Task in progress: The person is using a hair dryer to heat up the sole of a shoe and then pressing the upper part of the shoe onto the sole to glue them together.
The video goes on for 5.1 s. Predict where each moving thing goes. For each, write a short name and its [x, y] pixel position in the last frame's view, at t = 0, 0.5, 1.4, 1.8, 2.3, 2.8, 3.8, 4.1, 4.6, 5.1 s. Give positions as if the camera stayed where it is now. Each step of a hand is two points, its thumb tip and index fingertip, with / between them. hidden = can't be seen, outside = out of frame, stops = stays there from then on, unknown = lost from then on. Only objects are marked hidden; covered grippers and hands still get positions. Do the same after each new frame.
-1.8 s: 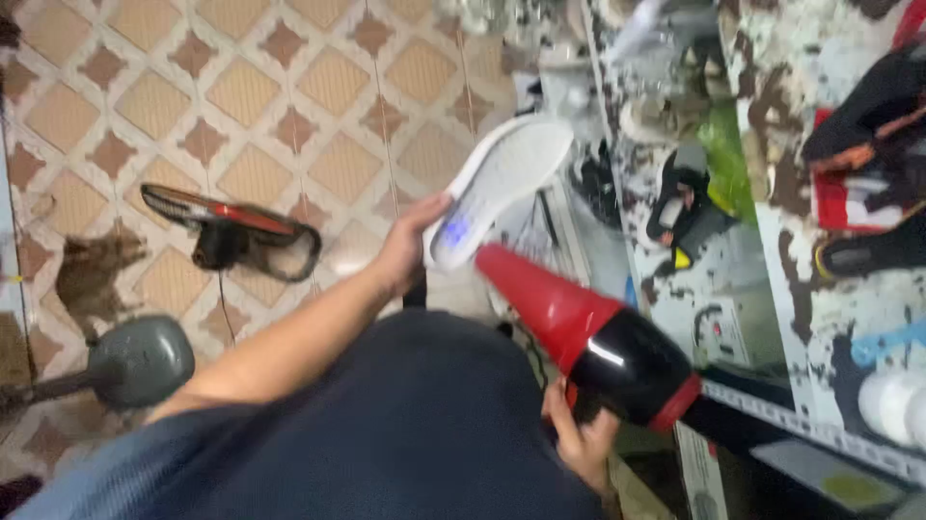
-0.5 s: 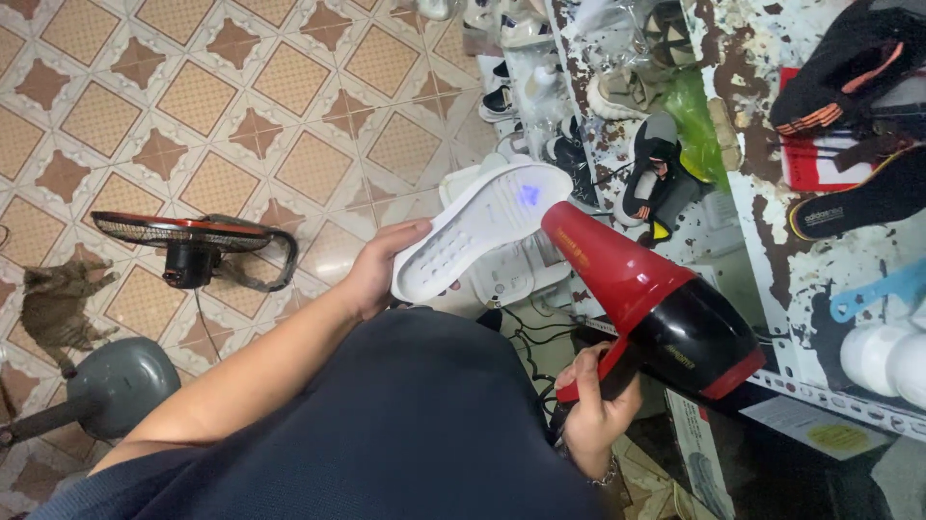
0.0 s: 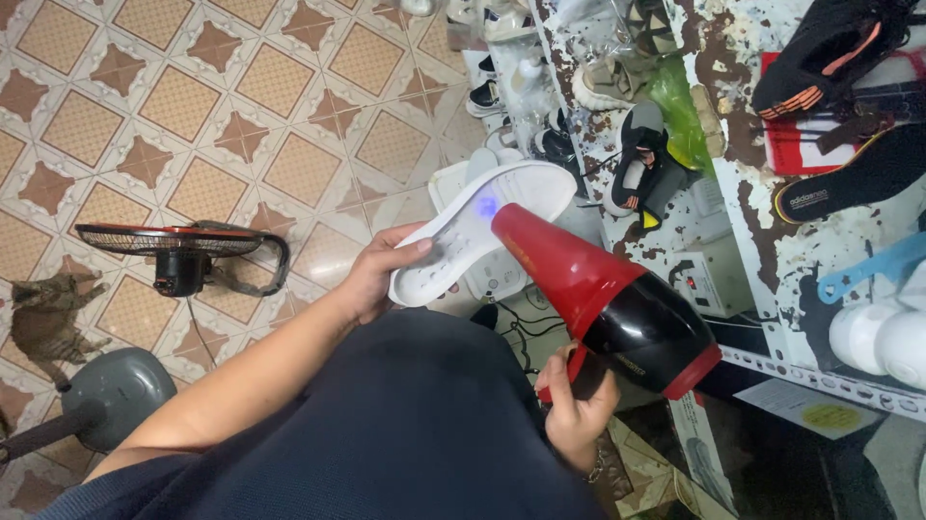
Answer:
red and black hair dryer: [605, 299] [636, 296] [560, 319] [586, 306] [655, 289] [635, 292] [657, 299] [676, 301] [631, 308] [681, 305]
white shoe sole: [477, 227] [471, 229] [451, 167] [468, 185] [481, 225] [483, 232] [495, 237] [497, 236] [491, 226] [496, 233]
left hand: [428, 244]/[452, 231] [417, 274]/[448, 231] [385, 185]/[427, 185] [404, 200]/[442, 199] [435, 235]/[466, 224] [440, 245]/[472, 229] [449, 248]/[479, 235] [447, 247]/[478, 235] [441, 237]/[473, 224] [442, 247]/[474, 230]
right hand: [556, 359]/[559, 360] [574, 357]/[576, 355] [530, 380]/[548, 343] [540, 368]/[541, 366] [582, 347]/[581, 346] [566, 351]/[570, 349] [581, 351]/[587, 348] [590, 349]/[598, 346] [563, 362]/[577, 353] [594, 352]/[608, 345]

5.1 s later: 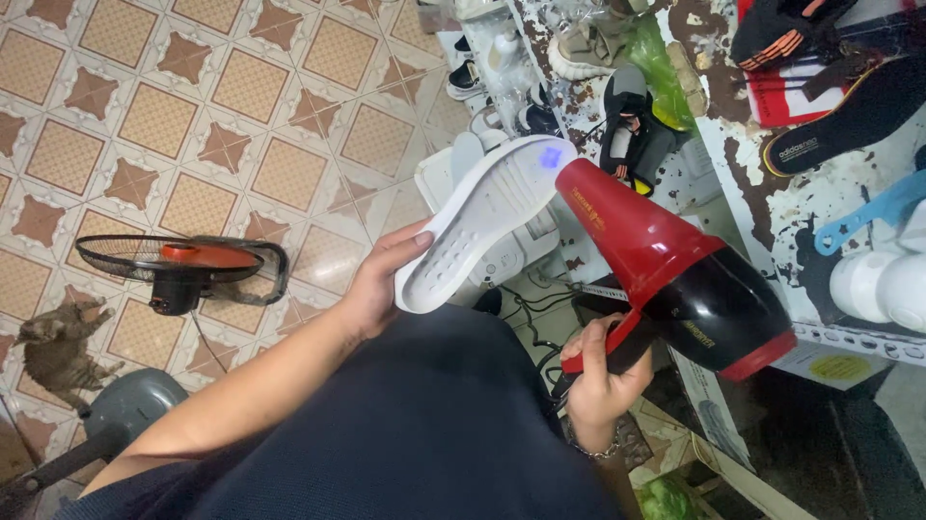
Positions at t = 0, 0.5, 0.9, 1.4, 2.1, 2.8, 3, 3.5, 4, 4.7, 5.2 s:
red and black hair dryer: [674, 269] [663, 268] [638, 275] [673, 271] [676, 271] [682, 277] [678, 277] [637, 279] [614, 278] [618, 291] [685, 342]
white shoe sole: [480, 218] [480, 219] [481, 223] [483, 223] [484, 223] [487, 218] [486, 218] [477, 211] [466, 206] [512, 160] [615, 33]
left hand: [427, 238]/[459, 218] [427, 235]/[459, 219] [431, 239]/[463, 224] [432, 241]/[463, 225] [431, 239]/[463, 224] [432, 236]/[464, 219] [431, 237]/[462, 220] [417, 219]/[455, 220] [391, 204]/[447, 210] [438, 163]/[482, 171] [533, 34]/[575, 50]
right hand: [592, 326]/[605, 317] [584, 329]/[591, 325] [574, 334]/[580, 330] [595, 327]/[605, 321] [597, 325]/[605, 324] [602, 327]/[611, 323] [599, 328]/[608, 322] [569, 338]/[571, 336] [559, 339]/[560, 344] [580, 367]/[580, 344] [605, 373]/[625, 361]

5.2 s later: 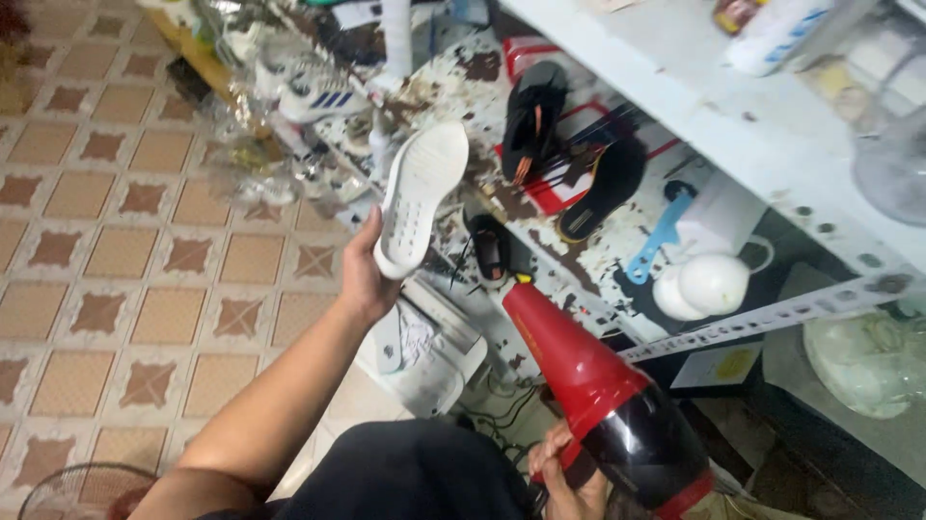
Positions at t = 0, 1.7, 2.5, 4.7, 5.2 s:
red and black hair dryer: [602, 399] [586, 421] [462, 379] [506, 331] [494, 375]
white shoe sole: [420, 195] [450, 140] stops
black shoe upper with orange heel stripes: [532, 118] [468, 168] [239, 318] [333, 335] [315, 330]
left hand: [373, 207]/[413, 205] [432, 205]/[445, 216] [282, 354]/[297, 346] [353, 343]/[360, 338] [344, 347]/[344, 359]
right hand: [545, 456]/[561, 436] [546, 513]/[550, 498] [453, 448]/[452, 428] [515, 433]/[516, 423] [474, 441]/[476, 431]

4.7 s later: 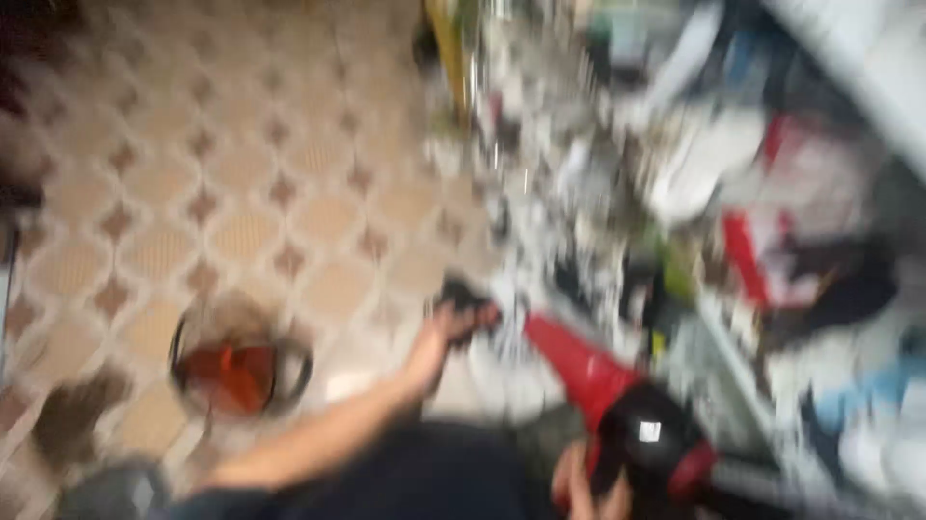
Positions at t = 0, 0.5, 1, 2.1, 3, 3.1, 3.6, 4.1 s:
red and black hair dryer: [619, 396] [608, 436] [603, 432] [602, 432] [617, 428] [626, 437] [678, 439] [693, 424]
black shoe upper with orange heel stripes: [463, 306] [469, 297] [465, 280] [477, 299] [497, 296] [504, 296] [525, 309] [532, 303]
left hand: [468, 321]/[472, 320] [473, 324]/[467, 334] [471, 338]/[473, 329] [451, 331]/[456, 343] [440, 295]/[464, 294] [447, 295]/[471, 295] [471, 305]/[502, 306] [489, 295]/[519, 299]
right hand: [582, 498]/[586, 489] [559, 487]/[563, 477] [554, 487]/[560, 477] [553, 490]/[568, 459] [571, 488]/[575, 476] [582, 493]/[584, 482] [634, 500]/[637, 488] [644, 486]/[641, 477]

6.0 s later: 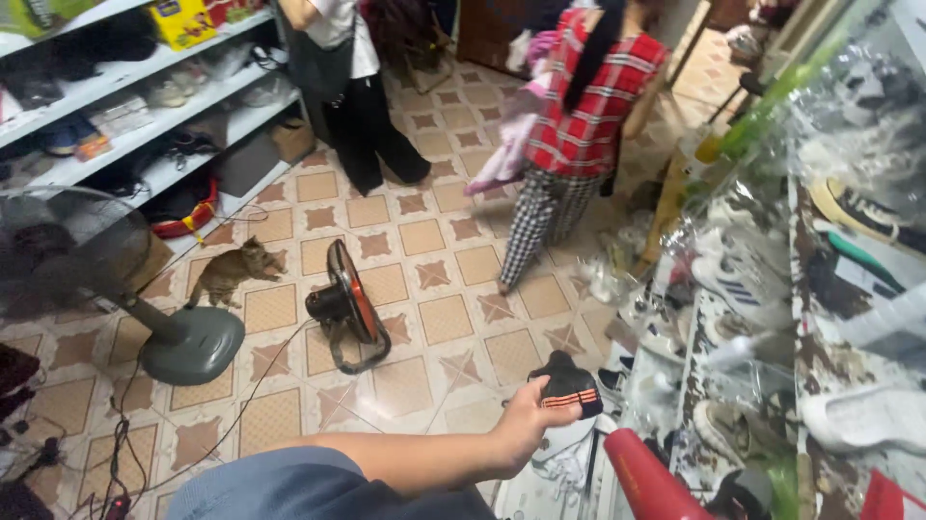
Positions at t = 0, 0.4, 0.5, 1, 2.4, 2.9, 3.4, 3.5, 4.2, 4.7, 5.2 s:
red and black hair dryer: hidden hidden hidden [631, 487] outside outside outside outside outside outside outside
black shoe upper with orange heel stripes: [567, 390] [546, 386] [539, 387] [540, 393] [533, 397] [532, 359] [522, 351] [517, 347] [493, 324] [482, 326] [472, 331]
left hand: [575, 405]/[577, 392] [545, 386]/[555, 380] [539, 378]/[548, 374] [522, 365]/[530, 367] [500, 350]/[520, 352] [478, 312]/[507, 320] [468, 297]/[499, 304] [463, 290]/[495, 296] [445, 265]/[476, 271] [444, 269]/[473, 272] [439, 269]/[467, 277]

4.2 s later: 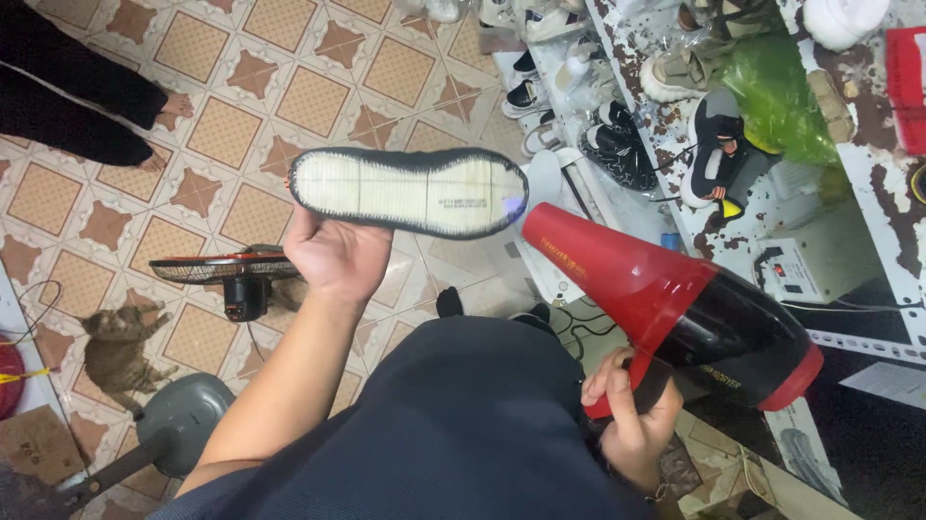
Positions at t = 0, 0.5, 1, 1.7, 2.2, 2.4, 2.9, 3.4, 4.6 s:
red and black hair dryer: [673, 305] [683, 306] [668, 304] [638, 298] [644, 294] [660, 289] [644, 292] [625, 294] [628, 292]
black shoe upper with orange heel stripes: [408, 191] [400, 205] [397, 219] [402, 227] [401, 226] [398, 222] [389, 204] [400, 203] [411, 183]
left hand: [297, 186]/[333, 160] [301, 194]/[331, 164] [296, 198]/[332, 177] [302, 200]/[341, 186] [295, 203]/[333, 184] [286, 201]/[327, 178] [283, 191]/[314, 169] [291, 191]/[325, 169] [309, 185]/[359, 159]
right hand: [615, 371]/[607, 370] [623, 373]/[618, 361] [616, 374]/[603, 373] [595, 372]/[583, 379] [597, 367]/[590, 369] [612, 362]/[608, 348] [605, 368]/[597, 374] [590, 369]/[582, 363] [589, 365]/[584, 362]

